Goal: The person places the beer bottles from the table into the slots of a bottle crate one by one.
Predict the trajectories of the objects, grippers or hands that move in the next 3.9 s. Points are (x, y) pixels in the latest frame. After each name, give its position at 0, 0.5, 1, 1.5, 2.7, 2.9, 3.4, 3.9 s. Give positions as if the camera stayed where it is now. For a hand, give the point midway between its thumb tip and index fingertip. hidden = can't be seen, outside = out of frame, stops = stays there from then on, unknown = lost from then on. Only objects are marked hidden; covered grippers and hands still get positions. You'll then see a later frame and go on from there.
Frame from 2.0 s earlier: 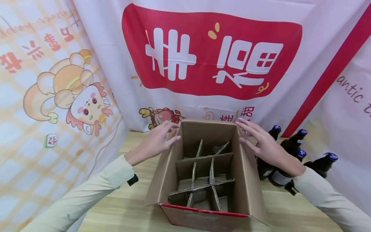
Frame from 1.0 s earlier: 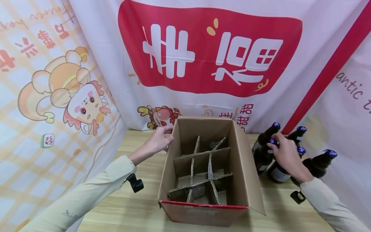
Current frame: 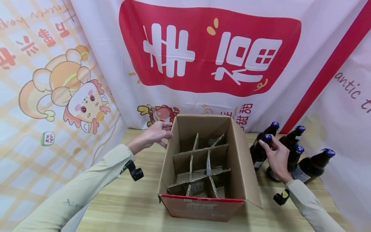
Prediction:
brown beer bottle with blue cap: (259, 153) (262, 145) (265, 133) (261, 114) (209, 115) (202, 118) (191, 126) (186, 133)
right hand: (259, 138) (266, 128) (269, 109) (271, 85) (212, 86) (204, 90) (194, 98) (182, 115)

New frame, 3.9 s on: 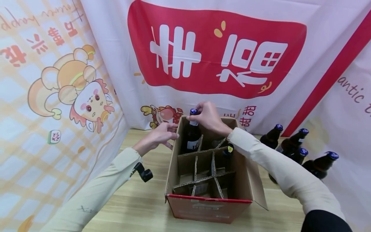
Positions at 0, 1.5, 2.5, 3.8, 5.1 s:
brown beer bottle with blue cap: (192, 134) (190, 144) stops
brown beer bottle with blue cap: (294, 160) (294, 160) (294, 160) hidden (265, 155)
right hand: (188, 115) (193, 125) (224, 115) unknown

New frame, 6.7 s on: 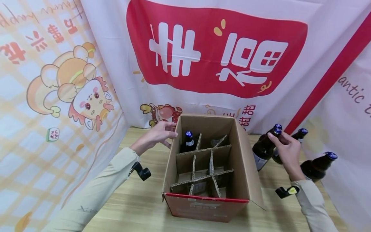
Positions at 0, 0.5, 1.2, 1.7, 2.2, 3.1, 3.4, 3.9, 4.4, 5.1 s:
brown beer bottle with blue cap: (264, 148) (268, 141) (274, 126) (263, 114) (242, 111) (214, 122) (209, 127) (207, 131) (206, 135) (207, 141)
right hand: (269, 132) (274, 121) (284, 101) (277, 83) (248, 78) (212, 95) (203, 105) (200, 114) (199, 119) (204, 135)

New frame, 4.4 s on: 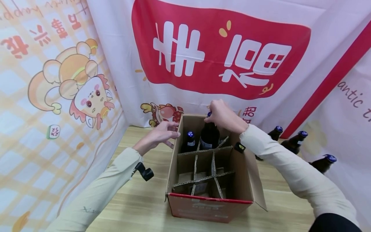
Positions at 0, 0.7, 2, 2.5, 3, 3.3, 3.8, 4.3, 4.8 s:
brown beer bottle with blue cap: (273, 135) (273, 135) (273, 135) (273, 135) (273, 135) (273, 135) (273, 135) (273, 135) (266, 145)
right hand: (203, 119) (206, 135) (210, 129) (214, 121) (228, 114) (236, 112) (251, 115) (265, 120) (269, 123)

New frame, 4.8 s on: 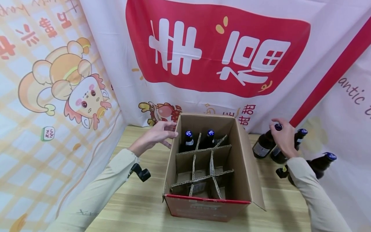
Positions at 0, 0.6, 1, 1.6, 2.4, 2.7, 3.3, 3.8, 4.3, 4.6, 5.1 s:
brown beer bottle with blue cap: (265, 144) (266, 143) (267, 143) (265, 143) (265, 144) (268, 142) (276, 130) (275, 119) (266, 113) (249, 114) (214, 124)
right hand: (268, 121) (272, 124) (271, 127) (271, 127) (271, 123) (273, 120) (278, 107) (281, 91) (270, 79) (256, 77) (218, 90)

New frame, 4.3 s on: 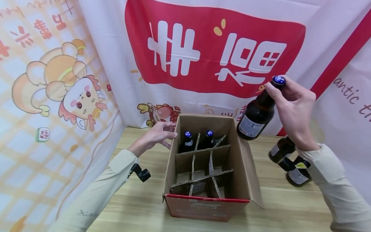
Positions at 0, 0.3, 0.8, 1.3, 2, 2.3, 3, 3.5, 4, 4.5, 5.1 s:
brown beer bottle with blue cap: (259, 112) (244, 113) (214, 122) (195, 137) (183, 149) (181, 152) (179, 164) (179, 168) (178, 171) stops
right hand: (266, 80) (253, 79) (216, 91) (193, 112) (183, 122) (178, 128) (174, 149) (177, 155) (179, 149) (186, 140) (198, 129)

